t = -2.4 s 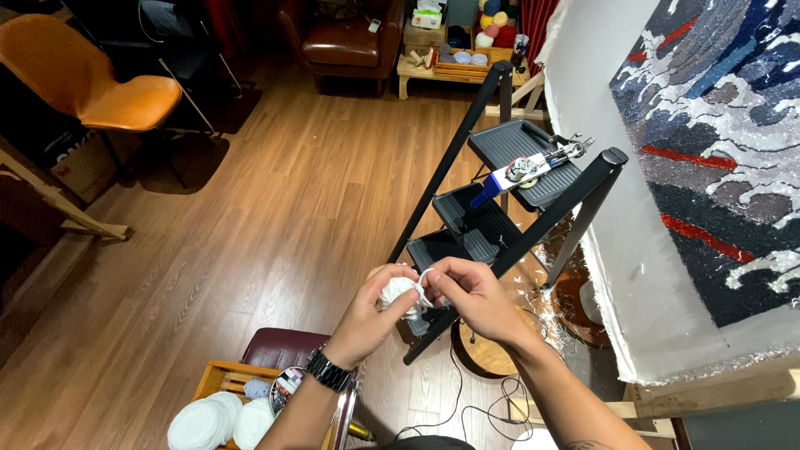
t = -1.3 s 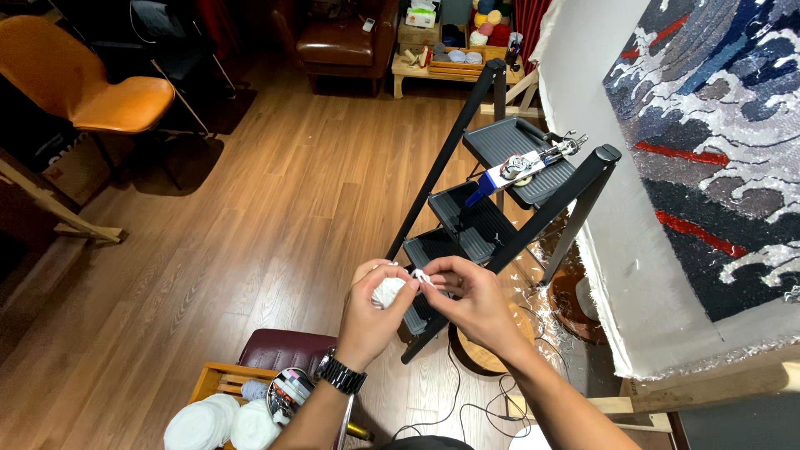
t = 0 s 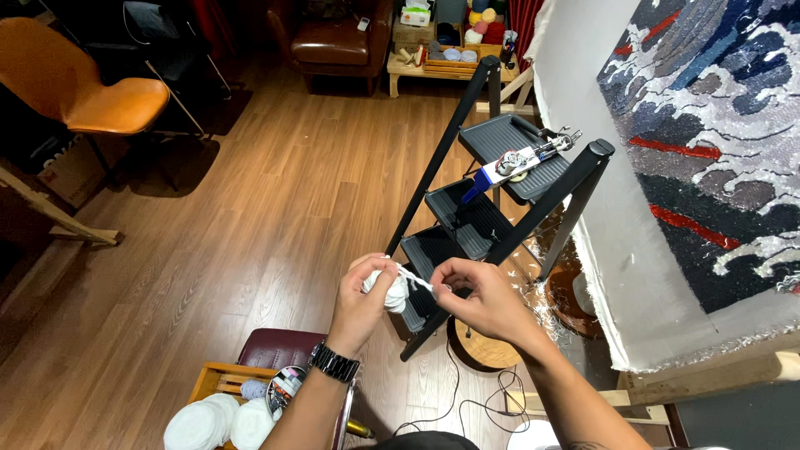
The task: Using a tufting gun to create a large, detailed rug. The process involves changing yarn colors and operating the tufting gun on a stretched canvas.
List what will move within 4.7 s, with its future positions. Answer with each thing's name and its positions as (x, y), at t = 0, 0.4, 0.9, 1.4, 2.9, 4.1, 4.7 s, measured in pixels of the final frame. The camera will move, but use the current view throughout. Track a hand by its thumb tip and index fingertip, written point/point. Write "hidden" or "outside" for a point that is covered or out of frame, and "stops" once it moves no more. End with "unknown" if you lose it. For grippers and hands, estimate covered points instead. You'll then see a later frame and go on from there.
small white yarn ball: (389, 290) (386, 283) (383, 283) (379, 276) (375, 321) (269, 410) (233, 388)
left hand: (394, 268)/(399, 270) (406, 278)/(407, 277) (404, 281)/(407, 279) (382, 287)/(393, 250) (374, 335)/(369, 297) (274, 400)/(258, 408) (261, 395)/(238, 407)
right hand: (434, 288)/(430, 282) (425, 281)/(420, 277) (427, 297)/(421, 304) (444, 294)/(446, 295) (373, 293)/(379, 299) (330, 392)/(331, 400) (373, 387)/(371, 395)

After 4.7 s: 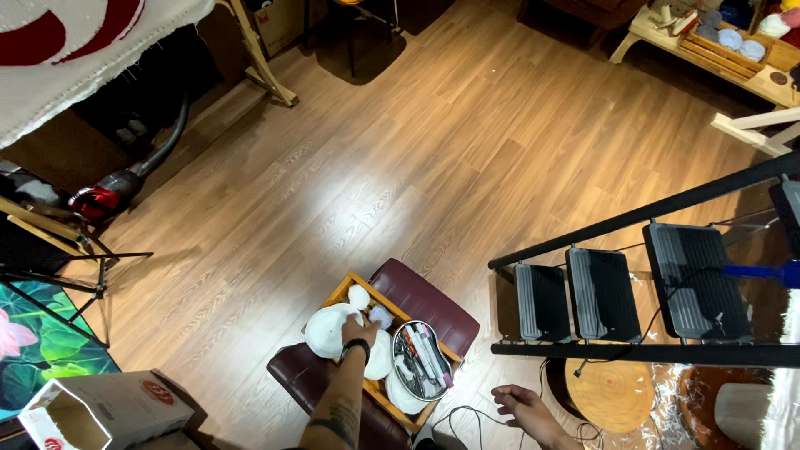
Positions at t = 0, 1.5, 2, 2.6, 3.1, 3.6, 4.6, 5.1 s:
blue yarn ball: outside outside outside outside outside outside (650, 92) (652, 89)
dark green yarn ball: hidden hidden hidden (683, 39) (683, 39) (683, 39) (683, 39) (697, 79)

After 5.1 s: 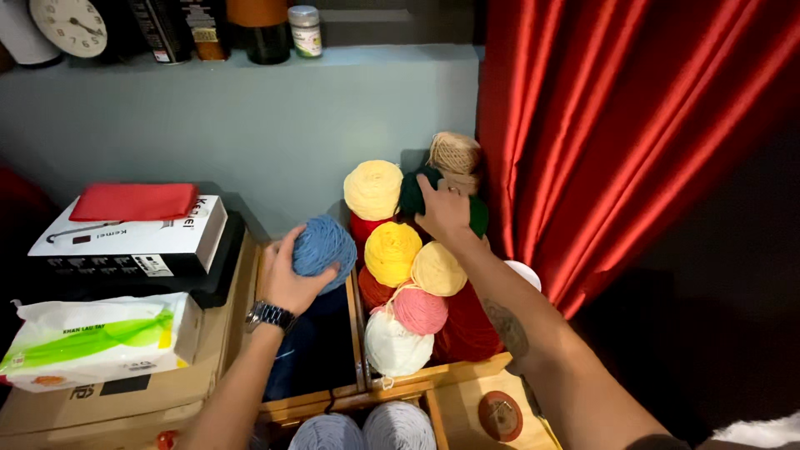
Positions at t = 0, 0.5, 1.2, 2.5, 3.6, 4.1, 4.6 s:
blue yarn ball: (322, 250) (340, 193) (296, 93) (296, 93) hidden hidden hidden
dark green yarn ball: (420, 190) (459, 115) (461, 60) (474, 63) hidden hidden hidden
small red yarn ball: hidden (384, 195) hidden (476, 6) outside outside hidden
left hand: (334, 274)/(298, 234) (359, 213)/(336, 167) (376, 79)/(366, 63) (477, 35)/outside outside unknown
right hand: (408, 222)/(415, 178) (463, 126)/(479, 97) (461, 71)/(470, 49) (495, 47)/(503, 17) unknown

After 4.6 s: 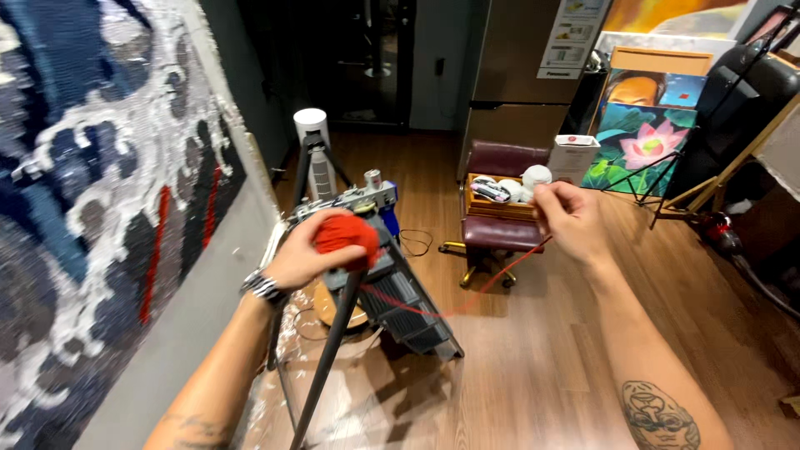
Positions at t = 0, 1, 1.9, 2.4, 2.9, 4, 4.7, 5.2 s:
small red yarn ball: (346, 241) (749, 395) hidden hidden hidden hidden hidden hidden
left hand: (364, 258)/(355, 219) (667, 426)/(613, 303) outside outside outside outside unknown
right hand: (533, 195)/(527, 206) (641, 353)/(609, 331) outside outside outside outside outside outside

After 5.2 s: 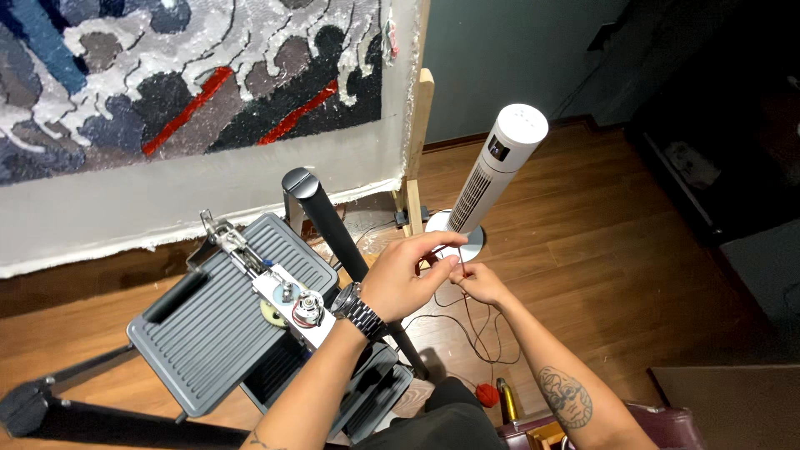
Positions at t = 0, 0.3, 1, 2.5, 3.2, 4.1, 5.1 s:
left hand: (453, 260)/(466, 241) (455, 261)/(468, 239) (448, 280)/(459, 261) (315, 249)/(325, 237) (252, 234)/(265, 222) (268, 186)/(275, 176) (228, 238)/(230, 232)
right hand: (448, 276)/(453, 284) (466, 267)/(469, 278) (467, 272)/(472, 279) (448, 42)/(435, 42) (427, 71)/(431, 75) (297, 192)/(288, 189) (256, 241)/(254, 250)

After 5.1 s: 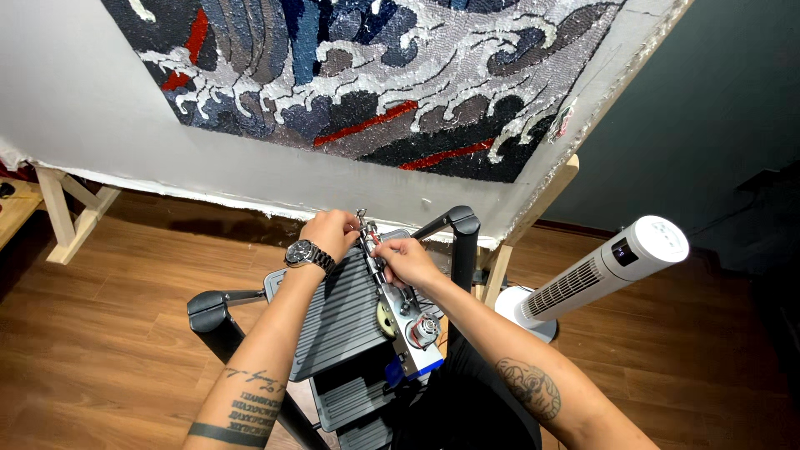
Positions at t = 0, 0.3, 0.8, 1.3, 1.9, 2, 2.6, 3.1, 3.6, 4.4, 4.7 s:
pink-handled yarn threader: (564, 125) (564, 125) (564, 125) (564, 125) (564, 125) (564, 125) (554, 34) (369, 138) (370, 148) (352, 223) (355, 221)
left hand: (355, 235)/(357, 230) (356, 236)/(358, 230) (367, 219)/(365, 224) (337, 145)/(343, 156) (374, 158)/(378, 134) (369, 158)/(377, 141) (375, 155)/(372, 137) (357, 137)/(367, 139) (356, 138)/(370, 144) (350, 221)/(352, 227) (349, 219)/(354, 226)
right hand: (376, 246)/(371, 253) (375, 242)/(370, 249) (367, 236)/(363, 241) (370, 241)/(375, 245) (559, 75)/(562, 73) (583, 73)/(594, 64) (495, 56)/(494, 42) (364, 149)/(353, 124) (364, 154)/(361, 142) (374, 205)/(372, 204) (373, 220)/(370, 219)

